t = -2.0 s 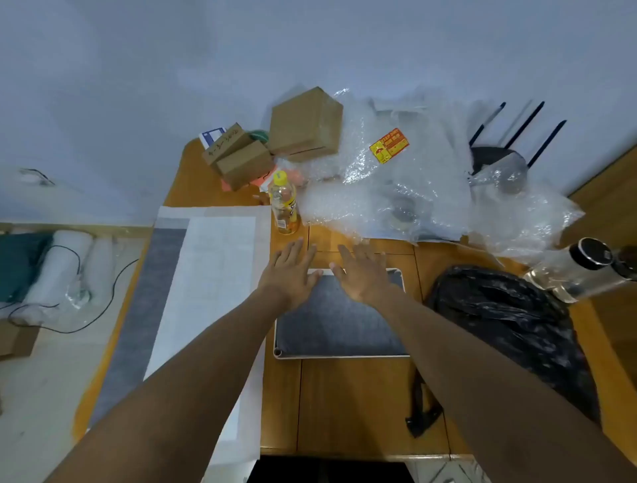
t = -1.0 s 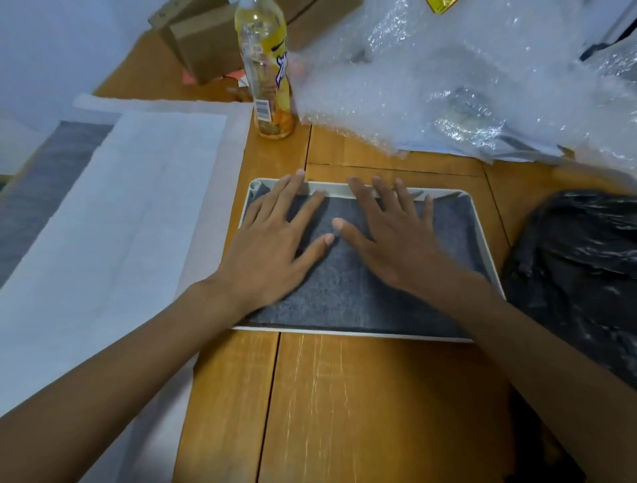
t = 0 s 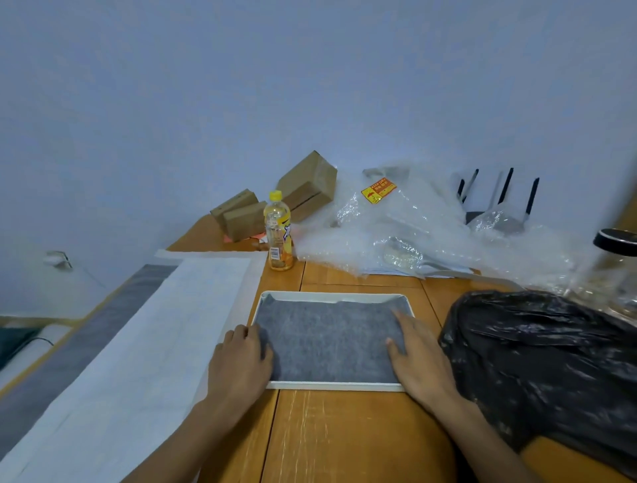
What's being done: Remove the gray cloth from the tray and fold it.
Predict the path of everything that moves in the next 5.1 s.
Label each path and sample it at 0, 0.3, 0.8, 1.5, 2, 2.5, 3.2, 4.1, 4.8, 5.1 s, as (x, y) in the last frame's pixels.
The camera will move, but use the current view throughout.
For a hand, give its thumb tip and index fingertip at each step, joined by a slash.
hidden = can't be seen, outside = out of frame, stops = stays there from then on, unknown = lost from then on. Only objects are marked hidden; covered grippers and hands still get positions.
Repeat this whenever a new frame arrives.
gray and white cloth: (330, 341) (330, 341) (333, 340) (336, 339) (336, 337) (358, 339) (362, 336) (377, 338) stops
left hand: (272, 337)/(263, 322) (264, 353)/(257, 344) (258, 341)/(260, 340) (265, 346)/(259, 344) (272, 320)/(262, 305) (326, 303)/(319, 280) (417, 326)/(408, 297) (352, 321)/(330, 315) (366, 326)/(352, 318) (366, 328)/(352, 323)
right hand: (388, 335)/(397, 305) (395, 341)/(398, 312) (396, 340)/(401, 313) (399, 341)/(403, 319) (395, 342)/(400, 324) (398, 340)/(400, 324) (443, 320)/(418, 312) (419, 324)/(411, 317) (421, 326)/(410, 323) (421, 327)/(406, 326)

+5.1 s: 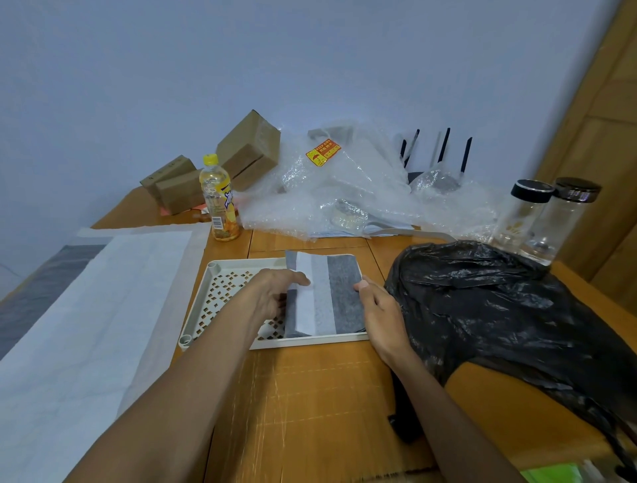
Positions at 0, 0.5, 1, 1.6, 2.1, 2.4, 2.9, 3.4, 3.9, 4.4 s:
gray and white cloth: (324, 295) (325, 291) (295, 296) (291, 282) (287, 309) (290, 316) (293, 357) (280, 292) (293, 392) (289, 376)
white perforated plastic tray: (277, 302) (276, 301) (279, 300) (283, 270) (281, 268) (282, 283) stops
left hand: (312, 289)/(299, 285) (328, 294)/(321, 288) (282, 303)/(279, 289) (281, 285)/(277, 271) (277, 312)/(273, 299) (278, 315)/(277, 302) (259, 341)/(258, 331) (239, 303)/(233, 274) (256, 421)/(265, 377) (254, 444)/(270, 386)
right hand: (363, 281)/(350, 283) (365, 282)/(352, 285) (366, 308)/(361, 278) (358, 279)/(353, 266) (337, 273)/(333, 269) (313, 295)/(311, 286) (320, 338)/(316, 326) (319, 299)/(318, 278) (336, 409)/(319, 373) (330, 401)/(318, 371)

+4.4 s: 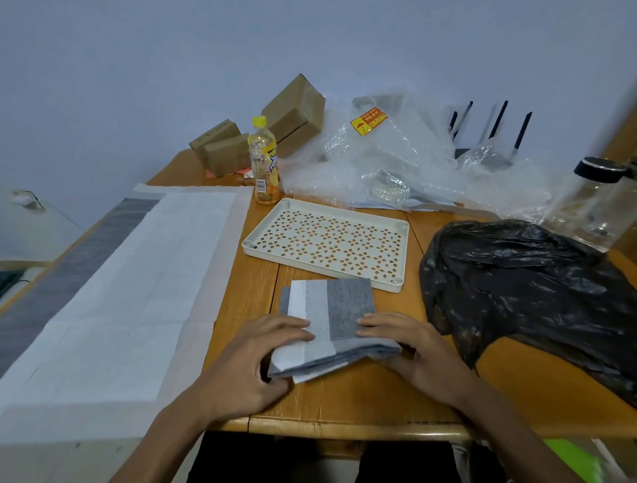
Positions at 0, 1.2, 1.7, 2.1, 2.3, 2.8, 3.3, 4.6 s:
gray and white cloth: (330, 327) (328, 297) (326, 312) (325, 308) (324, 310) (336, 307) (335, 309) (325, 314)
left hand: (297, 380)/(313, 334) (288, 297)/(278, 321) (290, 303)/(281, 304) (287, 297)/(278, 302) (286, 298)/(275, 299) (329, 312)/(326, 292) (346, 309)/(332, 273) (317, 310)/(313, 273)
right hand: (368, 352)/(357, 325) (375, 296)/(376, 315) (365, 298)/(374, 315) (365, 294)/(372, 312) (365, 295)/(373, 313) (363, 294)/(370, 313) (364, 296)/(371, 313) (331, 309)/(330, 280)

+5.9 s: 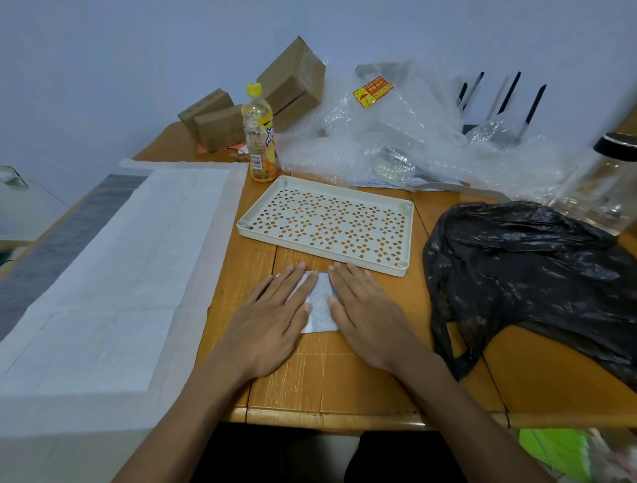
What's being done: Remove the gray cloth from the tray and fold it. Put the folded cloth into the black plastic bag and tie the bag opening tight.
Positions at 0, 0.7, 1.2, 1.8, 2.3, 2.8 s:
gray and white cloth: (318, 302) (322, 308) (330, 319) (351, 286) (420, 267) (548, 292)
left hand: (308, 305)/(316, 267) (328, 301)/(309, 282) (344, 313)/(332, 296) (364, 289)/(351, 265) (384, 278)/(378, 260) (507, 361)/(473, 338)
right hand: (331, 296)/(332, 262) (347, 288)/(357, 267) (349, 289)/(356, 269) (373, 270)/(378, 251) (420, 262)/(406, 247) (549, 289)/(554, 277)

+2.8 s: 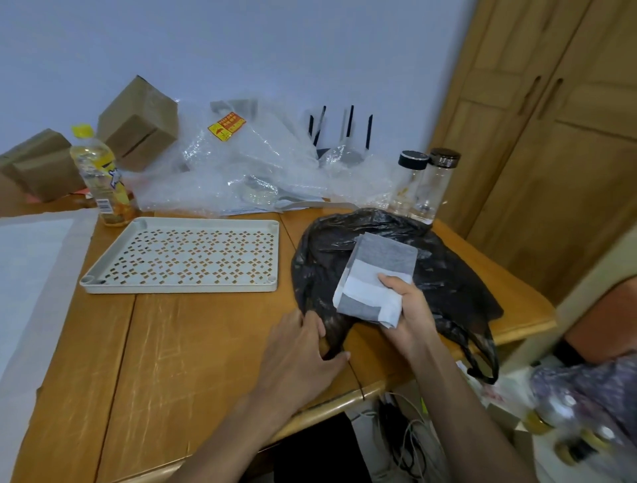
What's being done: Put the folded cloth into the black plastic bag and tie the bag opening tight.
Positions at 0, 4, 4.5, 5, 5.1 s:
black plastic bag: (418, 274) (353, 280) (356, 280) (350, 280) (349, 277)
left hand: (353, 344)/(326, 333) (285, 291)/(278, 325) (285, 289)/(278, 325) (280, 292)/(277, 286) (283, 295)/(275, 282)

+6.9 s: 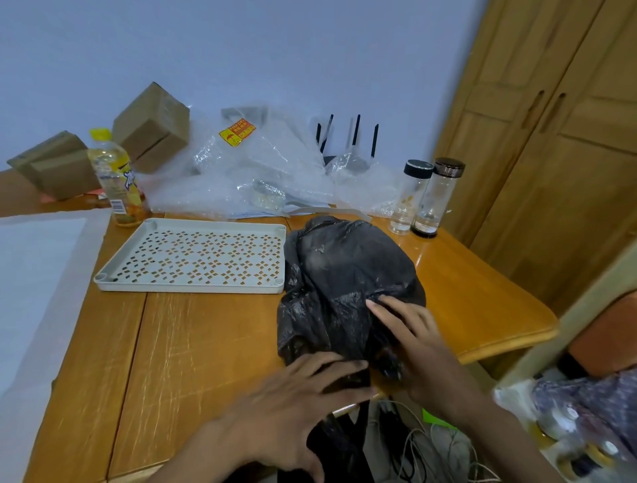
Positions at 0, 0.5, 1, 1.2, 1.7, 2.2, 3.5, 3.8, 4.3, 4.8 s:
black plastic bag: (346, 284) (339, 285) (331, 267) (325, 262) (319, 268) (322, 268) (323, 267) stops
left hand: (338, 460)/(383, 383) (322, 402)/(335, 392) (274, 292)/(281, 327) (251, 279)/(266, 304) (267, 282)/(280, 313) (296, 326)/(306, 327) (293, 313)/(288, 277) (300, 319)/(295, 286) (302, 316)/(301, 296) (287, 303)/(278, 320)
right hand: (394, 355)/(368, 300) (366, 324)/(361, 311) (330, 305)/(321, 322) (313, 291)/(308, 320) (291, 292)/(287, 322) (307, 310)/(308, 311) (277, 321)/(270, 297) (308, 292)/(298, 302) (300, 300)/(297, 302) (298, 301)/(302, 304)

